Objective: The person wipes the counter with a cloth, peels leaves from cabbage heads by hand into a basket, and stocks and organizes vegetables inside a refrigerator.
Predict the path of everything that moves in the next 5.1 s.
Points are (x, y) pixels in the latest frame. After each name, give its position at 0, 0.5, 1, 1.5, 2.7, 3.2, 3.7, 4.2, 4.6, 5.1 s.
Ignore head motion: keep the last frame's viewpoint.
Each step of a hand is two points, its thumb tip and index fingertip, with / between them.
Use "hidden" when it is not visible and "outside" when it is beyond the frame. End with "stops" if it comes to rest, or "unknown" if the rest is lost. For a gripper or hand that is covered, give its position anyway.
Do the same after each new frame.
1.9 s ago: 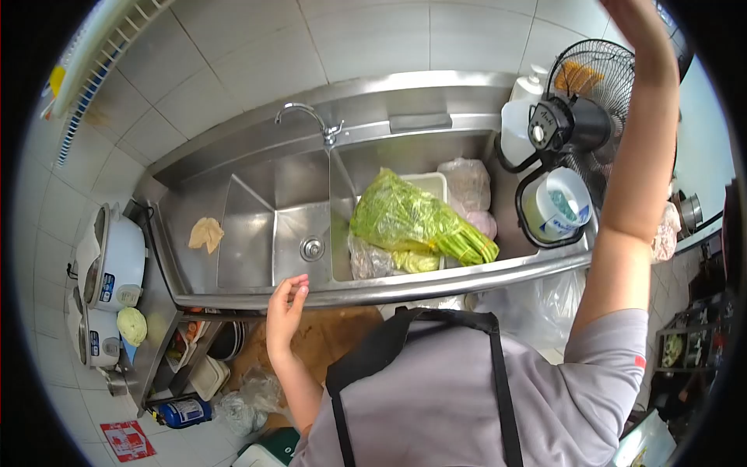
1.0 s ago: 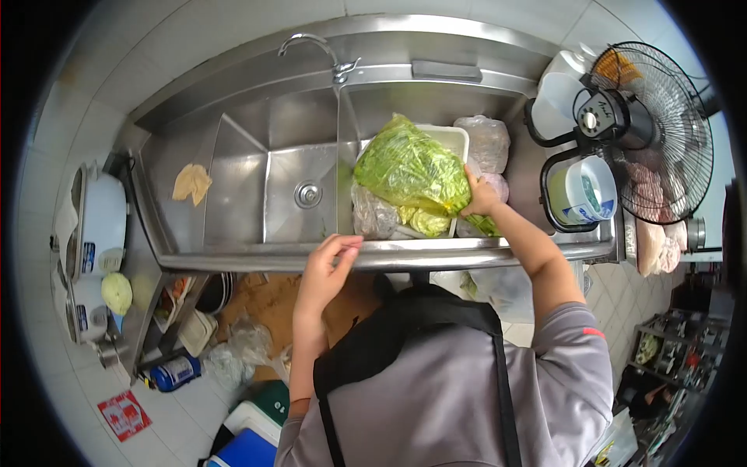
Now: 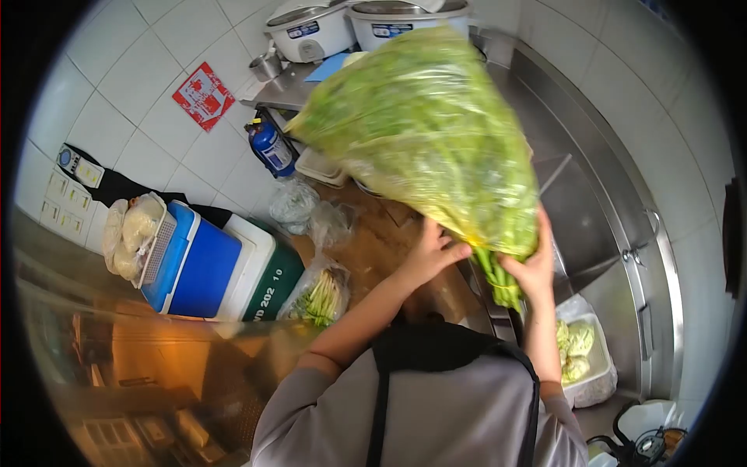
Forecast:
bag of leafy greens: (432, 146) (384, 97) (411, 96) (433, 87) (432, 92) (423, 97) stops
tan wiping cloth: (512, 146) (512, 146) (483, 133) (554, 142) (530, 113) (548, 160) (540, 179) (545, 193) (535, 187) (524, 181)
left hand: (466, 244)/(446, 202) (386, 129)/(378, 117) (384, 111)/(384, 101) (416, 91)/(417, 71) (414, 89)/(411, 74) (463, 105)/(469, 95) (538, 181)/(547, 173) (562, 200)/(564, 201) (536, 203)/(530, 204) (511, 184)/(514, 177)
right hand: (505, 255)/(534, 202) (393, 158)/(429, 122) (477, 137)/(474, 124) (547, 133)/(557, 130) (529, 97)/(541, 100) (548, 149)/(563, 153) (535, 164)/(541, 166) (569, 154)/(562, 160) (545, 167)/(539, 176) (524, 172)/(536, 171)

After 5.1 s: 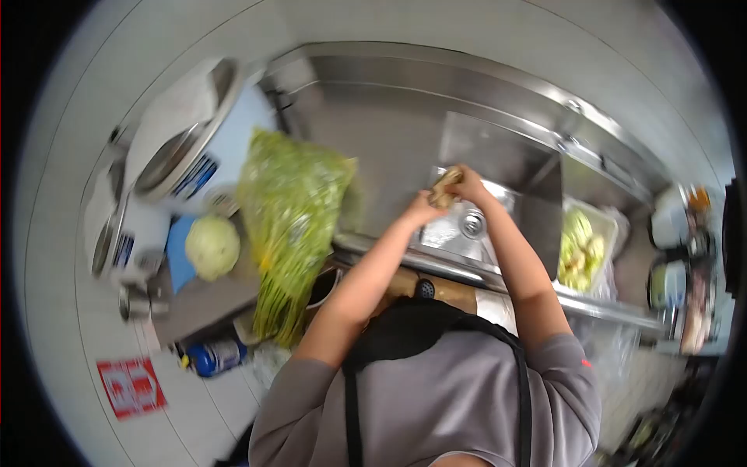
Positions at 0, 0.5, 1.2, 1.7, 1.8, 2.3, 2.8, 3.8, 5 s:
tan wiping cloth: (445, 187) (383, 188) stops
pale cabbage head: (212, 246) (212, 246) (211, 249) (204, 268) (199, 276) (232, 373) (304, 374) (318, 372) hidden
left hand: (450, 214)/(441, 200) (388, 230)/(377, 218) (362, 438)/(355, 458) (186, 335)/(192, 324) (180, 311)/(186, 298) (228, 405)/(219, 379) (290, 384)/(290, 374) (304, 381)/(304, 372) unknown
right hand: (445, 187)/(451, 171) (388, 189)/(386, 161) (206, 243)/(220, 229) (198, 283)/(205, 237) (185, 275)/(205, 239) (215, 390)/(207, 382) (262, 320)/(252, 316) (267, 324)/(257, 319) (555, 272)/(563, 262)

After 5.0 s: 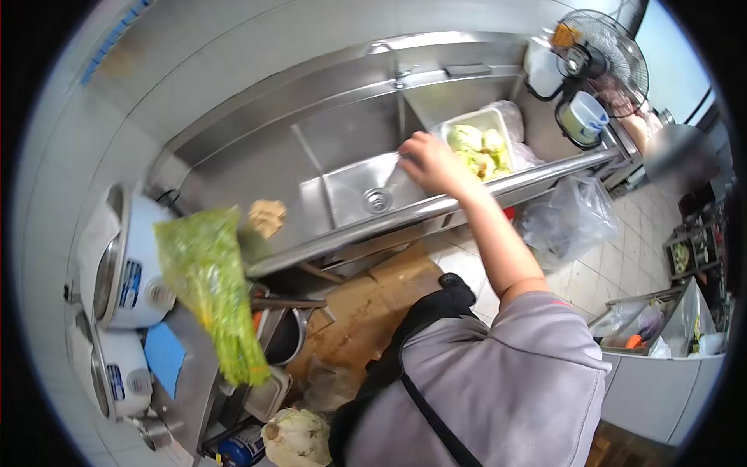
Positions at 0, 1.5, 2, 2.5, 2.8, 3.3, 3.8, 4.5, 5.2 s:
pale cabbage head: hidden (424, 424) (398, 460) outside (377, 438) (347, 392) (338, 393) (332, 394) (311, 401)
small clear bag of produce: hidden (459, 182) (416, 114) (319, 438) (301, 432) (240, 357) (181, 317) hidden hidden
right hand: (405, 165)/(407, 152) (459, 180)/(450, 178) (429, 100)/(417, 94) (304, 423)/(303, 424) (290, 417)/(288, 421) (216, 350)/(215, 352) (163, 316)/(163, 310) (254, 395)/(251, 391) (291, 387)/(298, 395)

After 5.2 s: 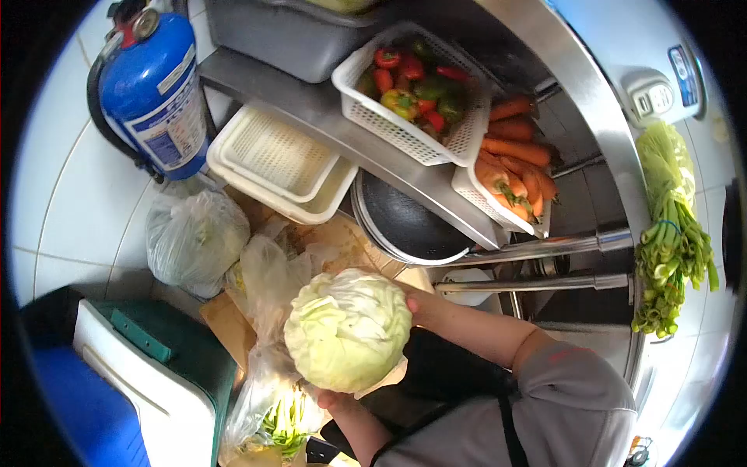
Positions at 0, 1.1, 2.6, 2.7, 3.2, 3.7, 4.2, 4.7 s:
bag of leafy greens: (670, 222) (670, 222) (707, 273) hidden hidden hidden hidden hidden
pale cabbage head: (348, 329) (518, 102) hidden hidden hidden hidden hidden hidden
left hand: (319, 404)/(306, 343) (352, 343)/(348, 319) (658, 395)/(671, 351) unknown
right hand: (412, 295)/(354, 289) (510, 95)/(552, 101) (663, 377)/(661, 347) (670, 396)/(670, 362) unknown

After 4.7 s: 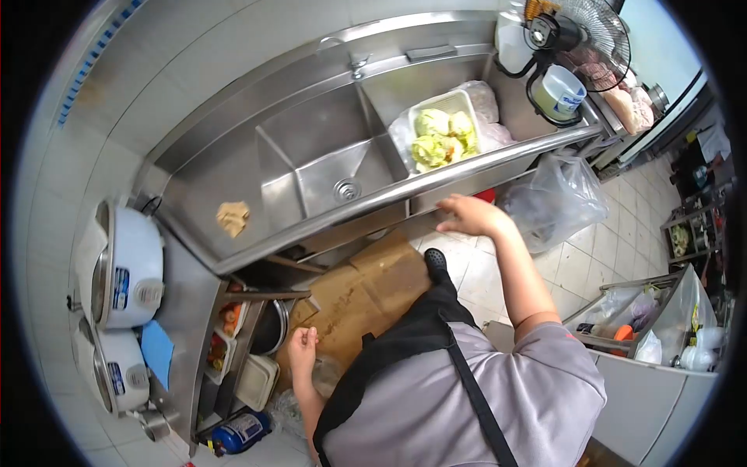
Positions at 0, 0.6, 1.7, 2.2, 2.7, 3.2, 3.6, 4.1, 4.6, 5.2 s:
white basket of cabbage leaves: (444, 132) (444, 147) (445, 134) stops
pale green cabbage head: (432, 123) (432, 123) (427, 109) (372, 81) (255, 272) (221, 351) (207, 272) (244, 166) (260, 154) (273, 153)
torn cabbage leaf: hidden hidden hidden hidden hidden hidden hidden (314, 145) (362, 205) (362, 205)
left hand: (311, 329)/(313, 336) (384, 192)/(382, 195) (403, 108)/(410, 120) (339, 88)/(358, 69) (239, 302)/(245, 271) (226, 386)/(218, 358) (199, 311)/(199, 267) (224, 184)/(232, 157) (239, 174)/(245, 152) (249, 161)/(263, 145)
right hand: (442, 231)/(439, 204) (470, 153)/(472, 154) (425, 104)/(436, 98) (396, 86)/(391, 50) (261, 285)/(242, 260) (231, 389)/(223, 381) (232, 321)/(226, 313) (298, 138)/(299, 119) (295, 147)/(270, 124) (301, 132)/(291, 130)

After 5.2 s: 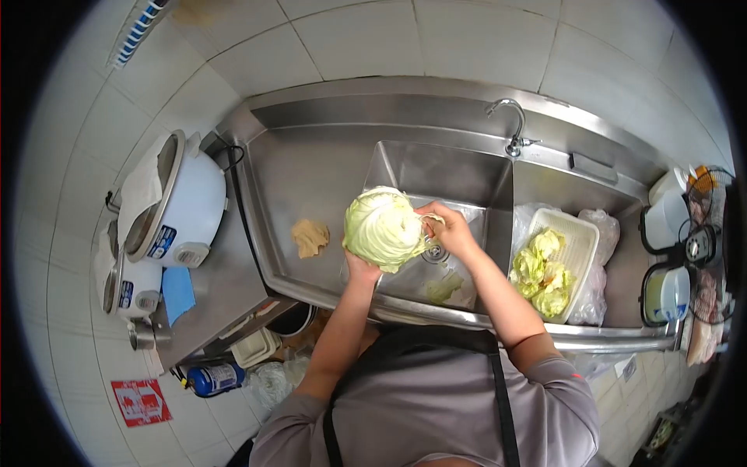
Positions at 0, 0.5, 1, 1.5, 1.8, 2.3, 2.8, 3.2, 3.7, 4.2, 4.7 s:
pale green cabbage head: (384, 229) (365, 212) (390, 209) (380, 221) (377, 222) (389, 241) (406, 264) (411, 271) (405, 272) (407, 283) (403, 282)
left hand: (352, 222)/(377, 208) (343, 200)/(366, 194) (358, 194)/(384, 192) (360, 204)/(392, 206) (365, 206)/(394, 198) (384, 237)/(423, 240) (397, 248)/(438, 253) (384, 247)/(426, 237) (374, 255)/(407, 235) (372, 258)/(402, 250) (374, 262)/(402, 252)
right hand: (427, 222)/(417, 214) (388, 252)/(403, 209) (419, 226)/(429, 203) (436, 206)/(451, 208) (382, 235)/(391, 204) (435, 219)/(440, 193) (441, 250)/(432, 215) (455, 257)/(430, 233) (449, 253)/(430, 226) (443, 268)/(418, 245) (432, 249)/(411, 243)

